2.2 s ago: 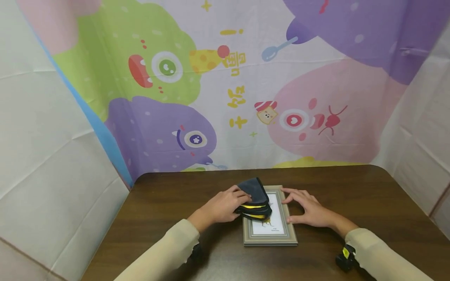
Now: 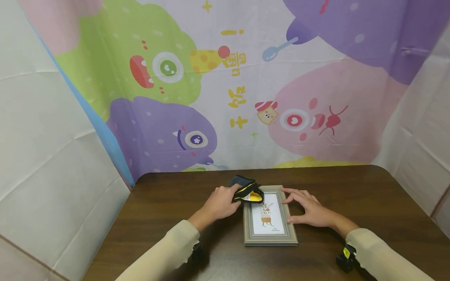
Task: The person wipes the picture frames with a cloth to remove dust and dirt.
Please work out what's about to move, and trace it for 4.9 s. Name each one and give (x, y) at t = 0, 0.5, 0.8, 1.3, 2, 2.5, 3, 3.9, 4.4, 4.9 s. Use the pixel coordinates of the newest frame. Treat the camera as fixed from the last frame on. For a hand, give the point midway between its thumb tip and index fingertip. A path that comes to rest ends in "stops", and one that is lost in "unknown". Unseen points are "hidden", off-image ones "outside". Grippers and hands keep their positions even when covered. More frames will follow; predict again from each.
folded dark grey and yellow cloth: (246, 190) (247, 191) (247, 191) (247, 200) (248, 217) (249, 223) (249, 223) (247, 200) (246, 192) (246, 194)
left hand: (238, 191) (240, 193) (240, 196) (240, 205) (240, 223) (241, 231) (241, 228) (241, 204) (240, 195) (240, 198)

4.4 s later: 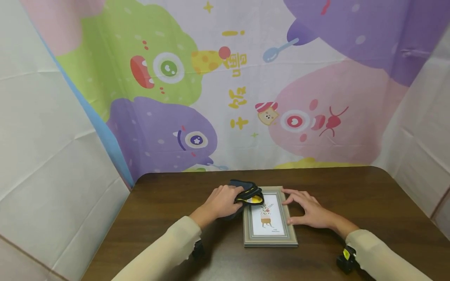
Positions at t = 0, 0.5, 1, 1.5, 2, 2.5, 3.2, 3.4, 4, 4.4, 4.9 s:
folded dark grey and yellow cloth: (246, 193) (246, 195) (248, 205) (249, 218) (250, 227) (249, 225) (248, 207) (247, 201) (247, 196) (246, 195) (242, 196)
left hand: (240, 195) (240, 198) (240, 210) (241, 224) (242, 236) (242, 230) (242, 210) (242, 204) (242, 198) (239, 196) (235, 193)

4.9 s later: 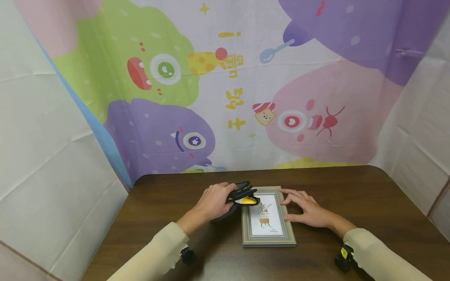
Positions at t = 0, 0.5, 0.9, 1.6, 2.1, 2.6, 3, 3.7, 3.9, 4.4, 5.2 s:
folded dark grey and yellow cloth: (240, 196) (243, 205) (249, 218) (255, 242) (256, 243) (262, 244) (275, 246) (288, 245) (288, 245) (283, 245) (268, 245)
left hand: (233, 193) (234, 203) (238, 219) (243, 246) (244, 245) (251, 247) (263, 250) (277, 249) (277, 250) (271, 250) (257, 248)

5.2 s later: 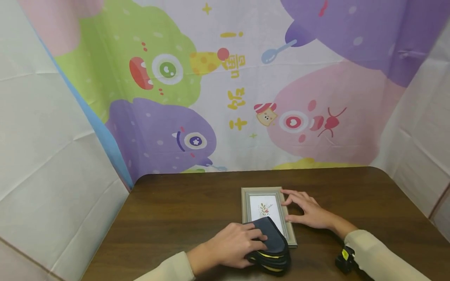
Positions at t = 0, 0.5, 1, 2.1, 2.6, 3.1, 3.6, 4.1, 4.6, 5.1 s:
folded dark grey and yellow cloth: (269, 245) (272, 244) (282, 245) (290, 244) (283, 244) (268, 243) (266, 245) (262, 250) stops
left hand: (257, 249) (260, 248) (269, 247) (278, 247) (271, 248) (258, 246) (255, 249) (250, 259) (249, 258) (253, 257)

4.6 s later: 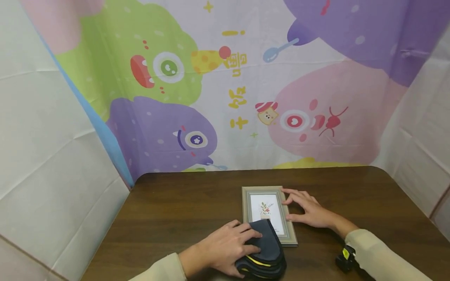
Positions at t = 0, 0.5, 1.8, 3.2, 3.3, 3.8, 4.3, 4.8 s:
folded dark grey and yellow cloth: (262, 250) (265, 249) (287, 249) (267, 249) (266, 249) (274, 249) (285, 249) (289, 249)
left hand: (250, 257) (254, 256) (273, 256) (254, 254) (254, 254) (261, 254) (271, 255) (276, 256)

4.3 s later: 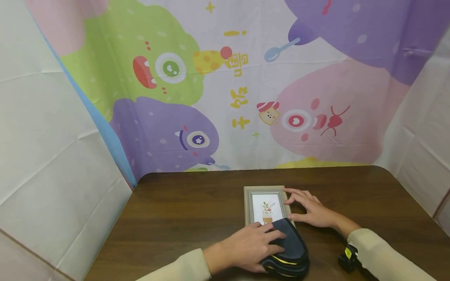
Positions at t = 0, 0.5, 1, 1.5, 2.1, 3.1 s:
folded dark grey and yellow cloth: (287, 249) (291, 249) (289, 249) (272, 248) (270, 246) hidden
left hand: (273, 254) (278, 255) (275, 254) (260, 252) (256, 245) unknown

